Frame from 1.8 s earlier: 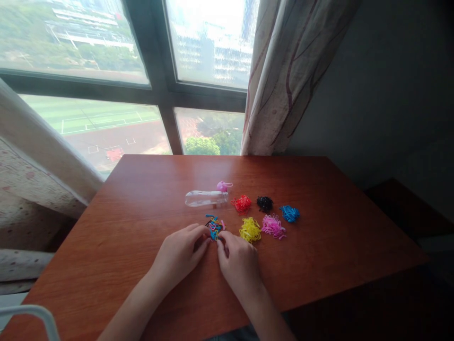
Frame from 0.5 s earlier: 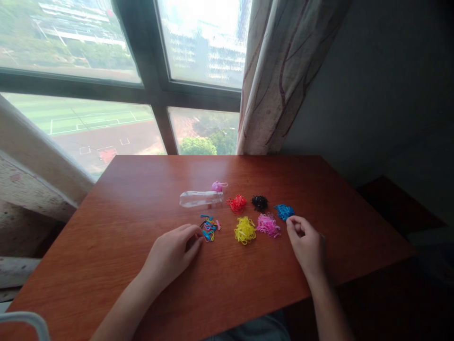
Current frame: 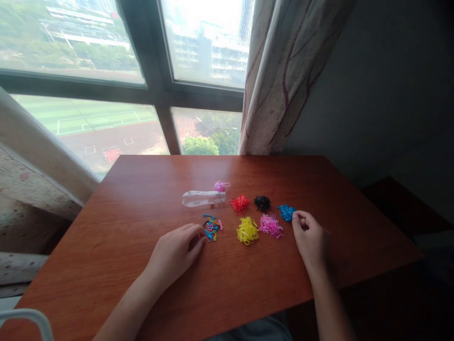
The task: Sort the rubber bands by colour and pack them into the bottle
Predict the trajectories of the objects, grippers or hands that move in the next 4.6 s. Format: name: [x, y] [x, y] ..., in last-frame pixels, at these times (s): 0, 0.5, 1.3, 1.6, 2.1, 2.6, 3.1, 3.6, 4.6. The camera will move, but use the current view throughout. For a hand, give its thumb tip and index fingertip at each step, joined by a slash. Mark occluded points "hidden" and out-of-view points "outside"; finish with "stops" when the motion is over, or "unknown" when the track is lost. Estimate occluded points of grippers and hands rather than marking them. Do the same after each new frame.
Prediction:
yellow rubber band: [210, 239] [210, 239] [222, 230] [247, 232] [256, 249] [256, 249] [253, 246] stops
left hand: [202, 239]/[204, 242] [210, 242]/[212, 241] [217, 235]/[218, 236] [244, 232]/[242, 233] [220, 221]/[221, 224] [192, 228]/[194, 230] [197, 234]/[199, 235] [197, 236]/[204, 234] [197, 237]/[199, 242]
right hand: [295, 214]/[293, 215] [231, 246]/[225, 247] [228, 254]/[223, 261] [231, 257]/[227, 263] [227, 254]/[222, 260] [266, 256]/[261, 259] [262, 252]/[255, 248] [217, 247]/[213, 242] [222, 240]/[218, 247]

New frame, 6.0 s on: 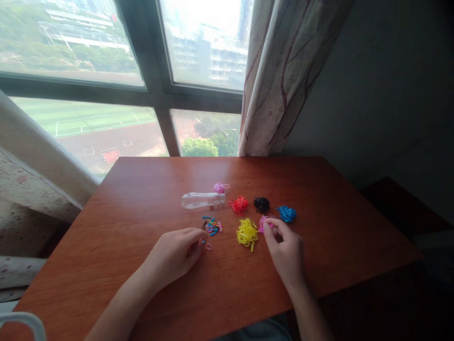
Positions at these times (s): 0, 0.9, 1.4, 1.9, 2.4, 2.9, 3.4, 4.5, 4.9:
pink rubber band: [209, 246] [231, 238] [276, 223] [277, 227] hidden hidden hidden hidden hidden
blue rubber band: [206, 240] [206, 240] [206, 240] [206, 240] [206, 240] [206, 240] [204, 239] [299, 211] [295, 214]
left hand: [199, 244]/[206, 245] [225, 237]/[226, 240] [271, 228]/[270, 227] [272, 227]/[272, 225] [242, 218]/[243, 218] [199, 234]/[202, 235] stops
right hand: [267, 225]/[264, 226] [224, 264]/[219, 271] [224, 266]/[220, 270] [225, 267]/[221, 272] [222, 264]/[217, 268] [217, 258]/[214, 259] [203, 249]/[206, 244] [303, 214]/[303, 217] [298, 212]/[298, 215]

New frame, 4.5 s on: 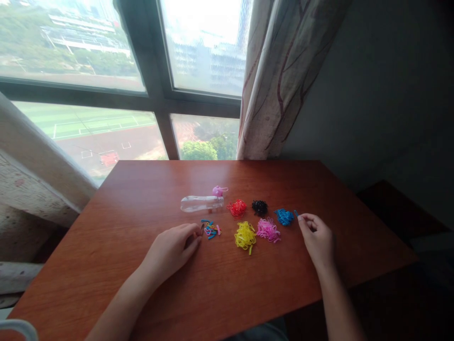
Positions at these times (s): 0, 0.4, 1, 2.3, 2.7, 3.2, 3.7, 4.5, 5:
black rubber band: [202, 228] [202, 228] [202, 228] [202, 233] [208, 229] [259, 201] [262, 202] hidden hidden
left hand: [197, 238]/[200, 240] [197, 237]/[200, 240] [200, 237]/[198, 236] [199, 236]/[198, 240] [205, 233]/[206, 233] [254, 204]/[254, 204] [258, 201]/[257, 202] [210, 217]/[209, 220] [200, 230]/[202, 233]
right hand: [300, 217]/[301, 220] [296, 215]/[295, 218] [247, 241]/[244, 246] [218, 266]/[214, 270] [218, 267]/[214, 271] [217, 265]/[213, 271] [217, 267]/[214, 273] [219, 260]/[213, 259] [216, 244]/[214, 236]

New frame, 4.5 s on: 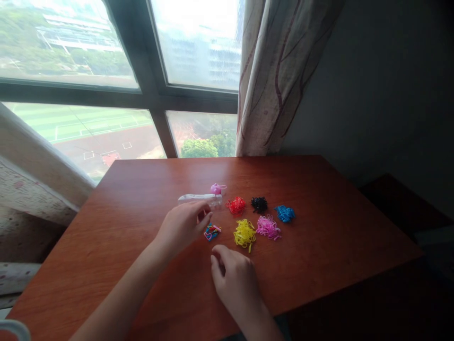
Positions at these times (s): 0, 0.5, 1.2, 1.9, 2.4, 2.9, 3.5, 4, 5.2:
blue rubber band: hidden [212, 233] [210, 241] [292, 216] [292, 211] hidden hidden hidden hidden
pink rubber band: hidden hidden [206, 231] [206, 231] [206, 231] [206, 231] [207, 233] [207, 232] [264, 220]
left hand: [208, 216]/[207, 218] [198, 229]/[200, 231] [200, 229]/[203, 232] [200, 229]/[202, 233] [201, 229]/[203, 232] [200, 230]/[202, 232] [200, 233]/[205, 234] [201, 233]/[204, 234] [261, 220]/[261, 221]
right hand: [218, 259]/[212, 257] [214, 242]/[213, 234] [217, 246]/[212, 248] [294, 214]/[292, 214] [295, 211]/[293, 210] [253, 229]/[246, 227] [221, 255]/[213, 254] [221, 255]/[213, 254] [224, 261]/[218, 265]

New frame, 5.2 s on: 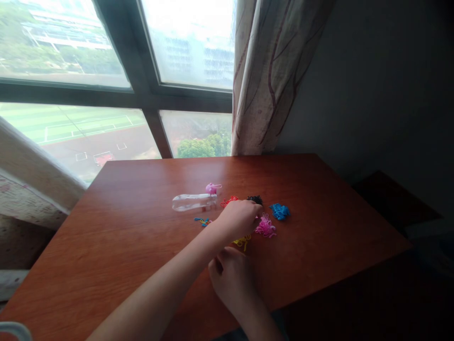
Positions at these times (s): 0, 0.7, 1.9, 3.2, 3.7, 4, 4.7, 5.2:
blue rubber band: hidden hidden [210, 236] [286, 215] [285, 212] hidden hidden hidden
blue rubber band: hidden hidden [208, 236] [206, 255] stops
left hand: [256, 219]/[256, 220] [217, 219]/[219, 221] [196, 231]/[200, 233] stops
right hand: [220, 261]/[214, 265] [216, 254]/[208, 251] [213, 243]/[211, 242] [288, 216]/[288, 218] [288, 211]/[288, 214] [273, 216]/[272, 218] [218, 249]/[213, 252] [218, 251]/[214, 254]

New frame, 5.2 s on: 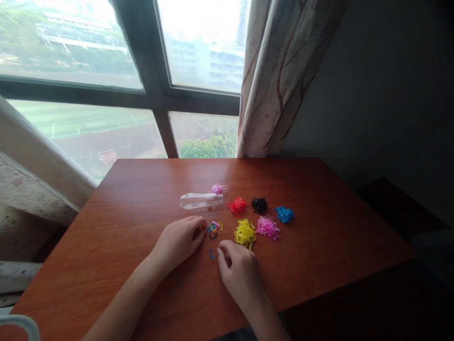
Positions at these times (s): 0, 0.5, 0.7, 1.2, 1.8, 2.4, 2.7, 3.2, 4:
black rubber band: [212, 235] [212, 235] [212, 235] [212, 235] [211, 235] [210, 234] [232, 223] [261, 197] hidden
left hand: [203, 231]/[203, 235] [205, 230]/[205, 232] [204, 231]/[204, 233] [202, 231]/[203, 234] [206, 235]/[208, 237] [204, 236]/[209, 237] [223, 224]/[226, 227] [260, 197]/[261, 197] [247, 220]/[255, 224]

